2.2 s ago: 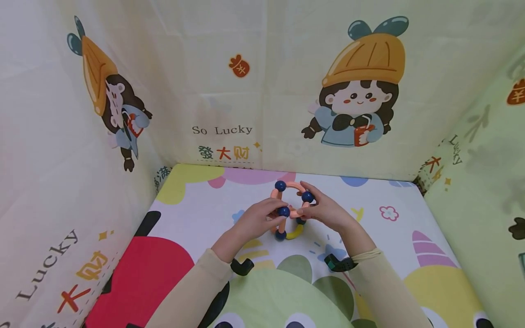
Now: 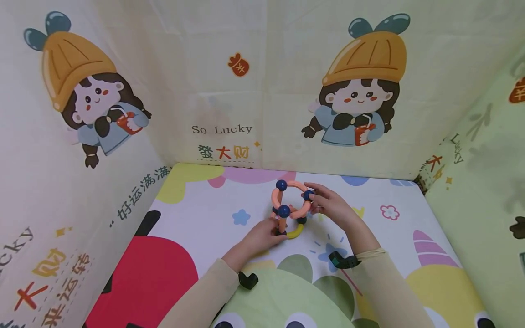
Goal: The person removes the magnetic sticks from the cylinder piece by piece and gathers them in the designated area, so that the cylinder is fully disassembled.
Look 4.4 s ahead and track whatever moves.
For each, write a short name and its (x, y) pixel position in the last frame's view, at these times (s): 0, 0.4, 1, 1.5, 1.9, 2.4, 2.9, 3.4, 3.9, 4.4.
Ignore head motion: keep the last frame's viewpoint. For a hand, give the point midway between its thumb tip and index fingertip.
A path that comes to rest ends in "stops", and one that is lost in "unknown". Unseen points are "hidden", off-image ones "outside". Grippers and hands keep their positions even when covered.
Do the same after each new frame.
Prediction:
left hand: (286, 237) (285, 238) (276, 234) (267, 215) (272, 205) (278, 212) (280, 212) (297, 218) stops

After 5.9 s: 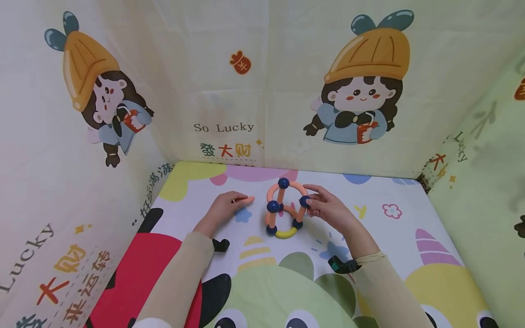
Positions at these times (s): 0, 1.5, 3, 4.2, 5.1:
left hand: (247, 201) (272, 201) (277, 205) stops

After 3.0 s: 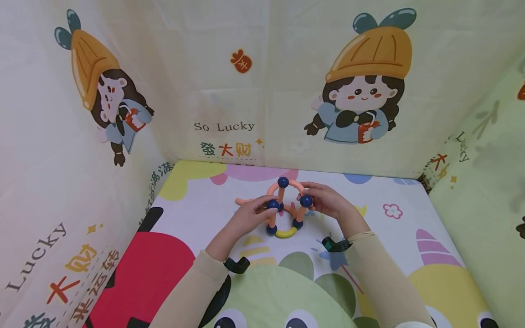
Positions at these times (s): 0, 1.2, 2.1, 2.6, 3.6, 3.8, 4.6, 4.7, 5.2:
dark blue magnetic ball: (306, 200) (306, 200) (306, 201) (304, 201) (323, 194) (327, 194) (329, 199) stops
right hand: (300, 188) (307, 185) (300, 201) (300, 200) (321, 194) (325, 194) (329, 198) stops

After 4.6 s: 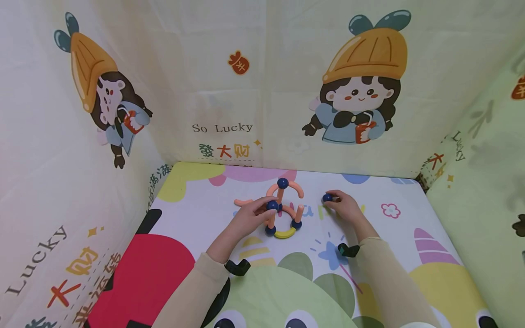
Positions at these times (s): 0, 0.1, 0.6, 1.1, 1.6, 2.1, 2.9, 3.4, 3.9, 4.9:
straight pink magnetic stick: (299, 213) (299, 213) (299, 213) (299, 213) (299, 213) (299, 214) (299, 214) (299, 213) (305, 210) (331, 208)
left hand: (276, 205) (276, 206) (276, 206) (276, 205) (276, 206) (275, 206) (275, 223) stops
right hand: (327, 199) (327, 199) (327, 199) (331, 195) (305, 210) (297, 215) (295, 217) (297, 218) (304, 214) (333, 208)

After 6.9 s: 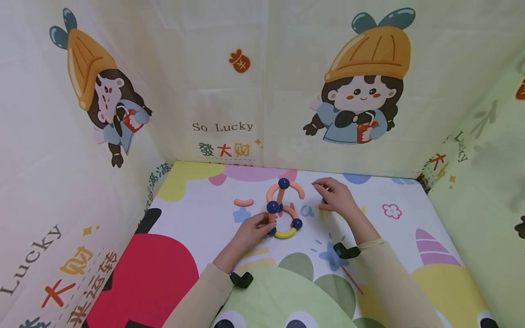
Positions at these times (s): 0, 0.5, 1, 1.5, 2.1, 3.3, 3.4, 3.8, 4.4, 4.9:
curved pink magnetic stick: (299, 189) (298, 188) (297, 186) (296, 184) (297, 183) (336, 198) (338, 199) (348, 199) (344, 202) (344, 202)
right hand: (314, 185) (290, 182) (287, 184) (288, 184) (291, 183) (332, 196) (335, 197) (346, 197) stops

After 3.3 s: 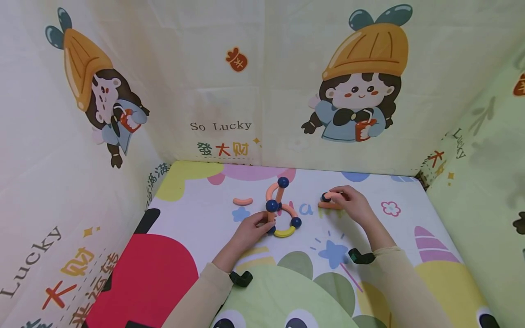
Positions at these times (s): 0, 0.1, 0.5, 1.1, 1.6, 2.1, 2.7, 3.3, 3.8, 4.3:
curved pink magnetic stick: (335, 196) (337, 197) (347, 197) stops
left hand: (275, 221) (275, 222) (275, 222) (275, 222) (275, 222) (275, 222) (275, 222) (266, 205) (277, 203) (277, 204)
right hand: (331, 194) (334, 195) (345, 195) (341, 199) (342, 198) (326, 185) (286, 182) (282, 181) stops

